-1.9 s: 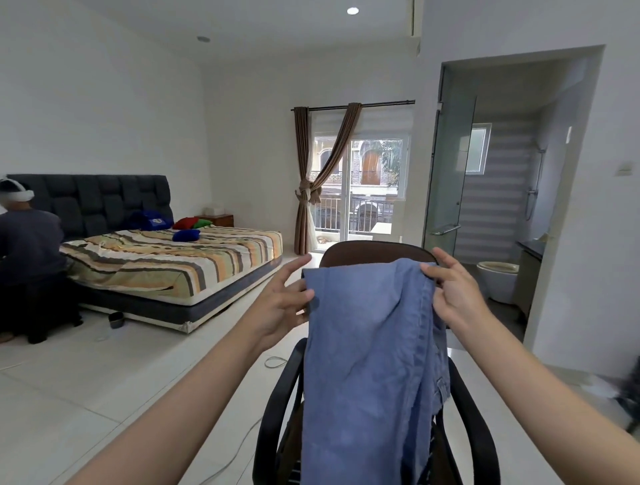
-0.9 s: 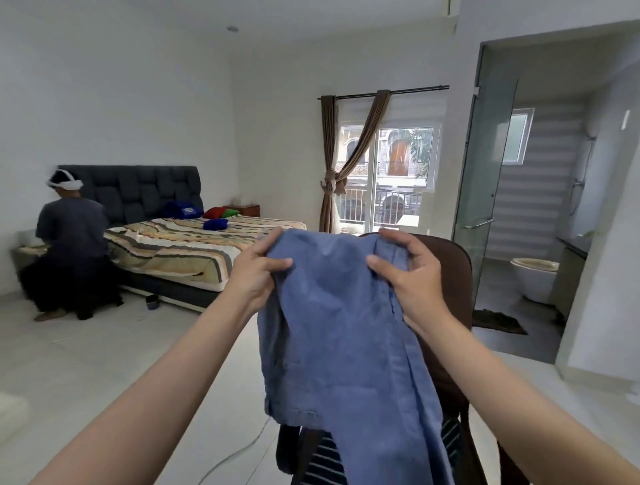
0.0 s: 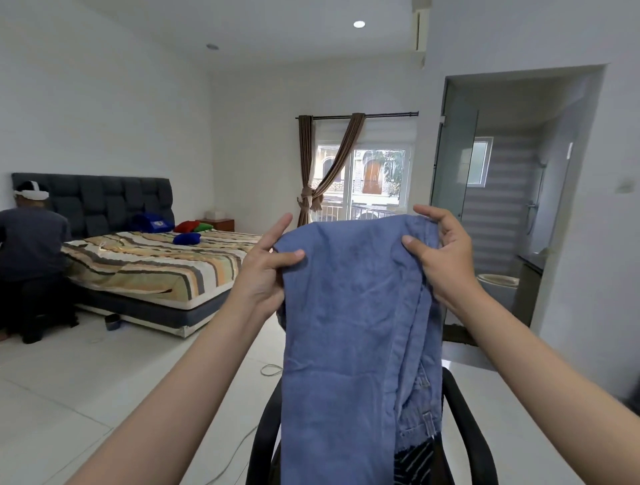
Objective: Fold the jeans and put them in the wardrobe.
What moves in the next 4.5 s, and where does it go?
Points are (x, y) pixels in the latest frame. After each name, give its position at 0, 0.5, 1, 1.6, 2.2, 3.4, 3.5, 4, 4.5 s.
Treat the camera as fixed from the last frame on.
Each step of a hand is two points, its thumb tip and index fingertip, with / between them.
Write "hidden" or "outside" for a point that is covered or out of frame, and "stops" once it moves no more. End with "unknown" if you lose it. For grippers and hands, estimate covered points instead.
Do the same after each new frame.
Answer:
blue jeans: (355, 340) (321, 340) (364, 357) (349, 340) (340, 351) (359, 334) stops
left hand: (306, 257)/(296, 216) (314, 231)/(310, 202) (293, 295)/(298, 252) (318, 237)/(311, 210) (301, 244)/(299, 222) (283, 249)/(276, 216) (278, 251)/(266, 216) (277, 313)/(280, 271) (301, 267)/(297, 223)
right hand: (403, 238)/(414, 210) (392, 289)/(402, 260) (380, 246)/(380, 228) (405, 251)/(417, 235) (391, 254)/(392, 242) (388, 211)/(403, 190) (387, 213)/(401, 192) (375, 196)/(389, 174) (412, 204)/(425, 181)

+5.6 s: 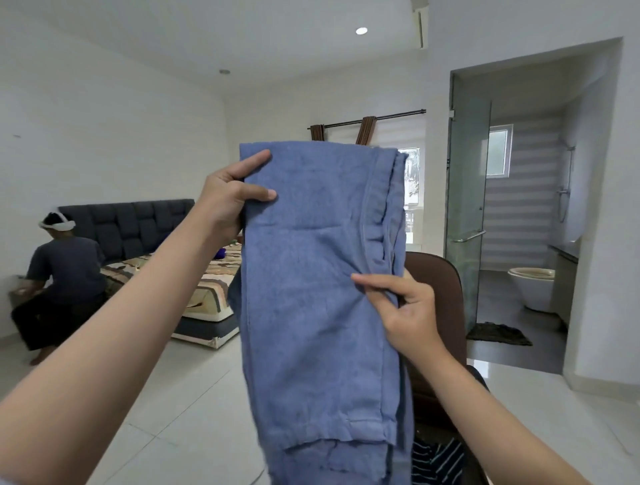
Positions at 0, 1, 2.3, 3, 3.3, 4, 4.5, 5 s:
blue jeans: (322, 315) (364, 359) (356, 358) (333, 365) (335, 368) (270, 373) (179, 410) (105, 450)
left hand: (275, 196)/(272, 155) (292, 318)/(312, 272) (292, 302)/(299, 292) (301, 300)/(286, 264) (279, 299)/(266, 269) (186, 303)/(180, 292) (84, 373)/(120, 362) (93, 435)/(90, 413)
right hand: (366, 285)/(358, 273) (403, 264)/(398, 244) (397, 288)/(404, 252) (388, 317)/(417, 275) (380, 308)/(390, 281) (308, 286)/(319, 267) (181, 353)/(176, 332) (130, 431)/(143, 400)

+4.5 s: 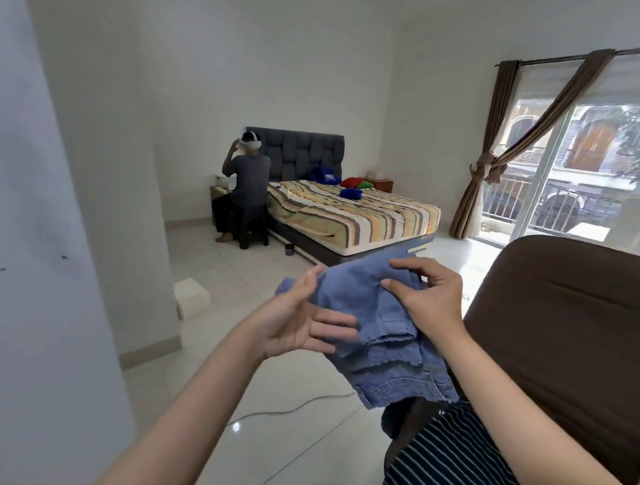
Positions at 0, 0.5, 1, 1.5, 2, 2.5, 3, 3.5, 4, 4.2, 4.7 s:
blue jeans: (378, 328) (309, 327) (265, 322) (189, 379) outside outside outside outside outside outside outside
left hand: (317, 269)/(332, 269) (296, 314)/(293, 297) (267, 329)/(256, 299) (142, 400)/(118, 407) outside outside unknown
right hand: (383, 281)/(392, 262) (328, 325)/(341, 306) (288, 293)/(282, 308) (197, 372)/(194, 333) (16, 317)/(5, 262) outside outside outside outside outside outside

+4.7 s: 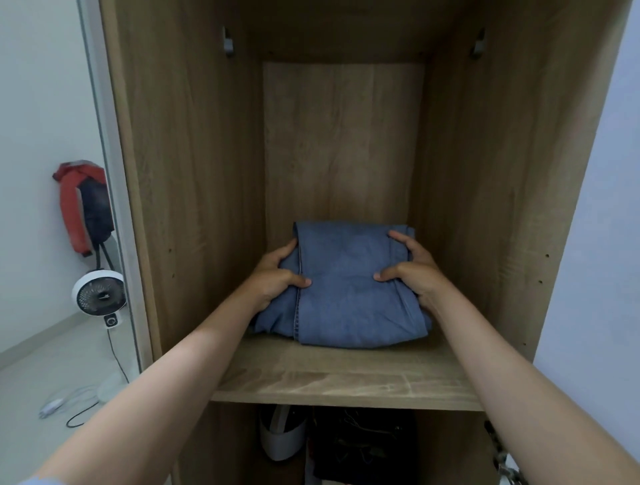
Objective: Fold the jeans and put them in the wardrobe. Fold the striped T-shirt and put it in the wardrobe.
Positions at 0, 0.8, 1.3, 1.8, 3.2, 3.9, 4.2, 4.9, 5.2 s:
blue jeans: (345, 286) (332, 276) (328, 271) (316, 267) hidden hidden hidden hidden hidden
left hand: (314, 286)/(302, 242) (330, 283)/(316, 279) (317, 294)/(314, 280) (337, 299)/(331, 275) unknown
right hand: (374, 277)/(385, 233) (344, 291)/(356, 273) (359, 290)/(356, 281) (367, 291)/(366, 268) unknown

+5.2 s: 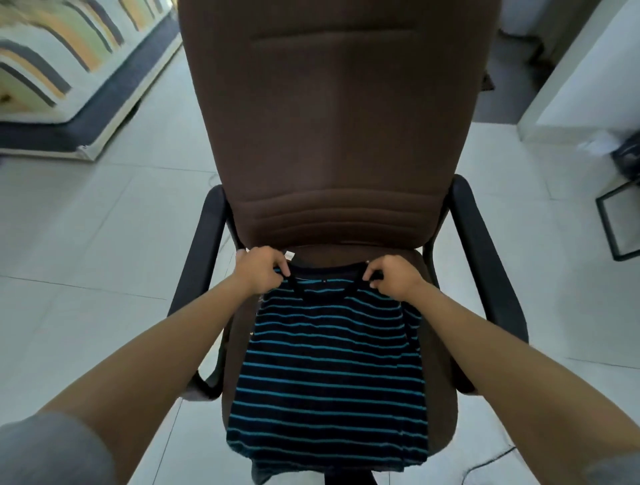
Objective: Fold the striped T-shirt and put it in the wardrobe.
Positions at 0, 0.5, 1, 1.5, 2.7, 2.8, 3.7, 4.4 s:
black and blue striped T-shirt: (330, 368) outside outside hidden hidden hidden hidden hidden
left hand: (279, 275)/(290, 274) (116, 404)/(133, 432) unknown
right hand: (372, 285)/(364, 283) (407, 425)/(392, 447) unknown

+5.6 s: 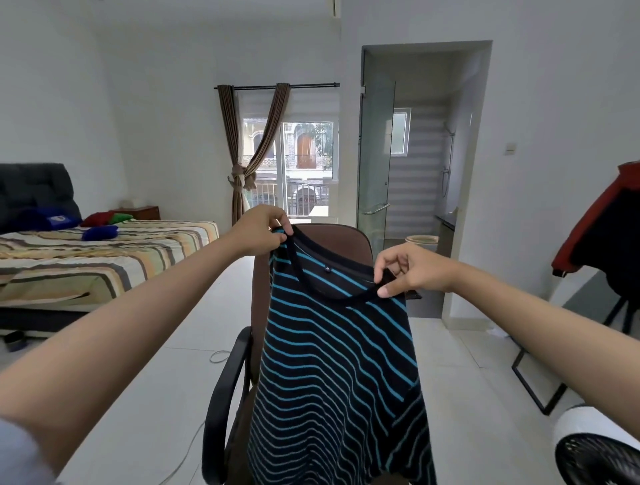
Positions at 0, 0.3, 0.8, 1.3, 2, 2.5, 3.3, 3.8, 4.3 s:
black and blue striped T-shirt: (335, 380) (342, 387) (338, 374) (350, 371) (348, 390) (346, 390) (337, 384) (341, 374) (335, 376)
left hand: (284, 235)/(288, 235) (279, 245)/(284, 244) (294, 246)/(293, 240) (291, 246)/(276, 227) (292, 259)/(300, 241) (291, 260)/(286, 251) (294, 252)/(296, 247) (287, 241)/(291, 238) (280, 249)/(290, 241)
right hand: (377, 294)/(377, 284) (389, 298)/(380, 293) (386, 271)/(403, 265) (393, 253)/(401, 237) (398, 258)/(402, 242) (389, 260)/(378, 247) (388, 262)/(381, 254) (387, 245)/(380, 236) (376, 246)/(364, 246)

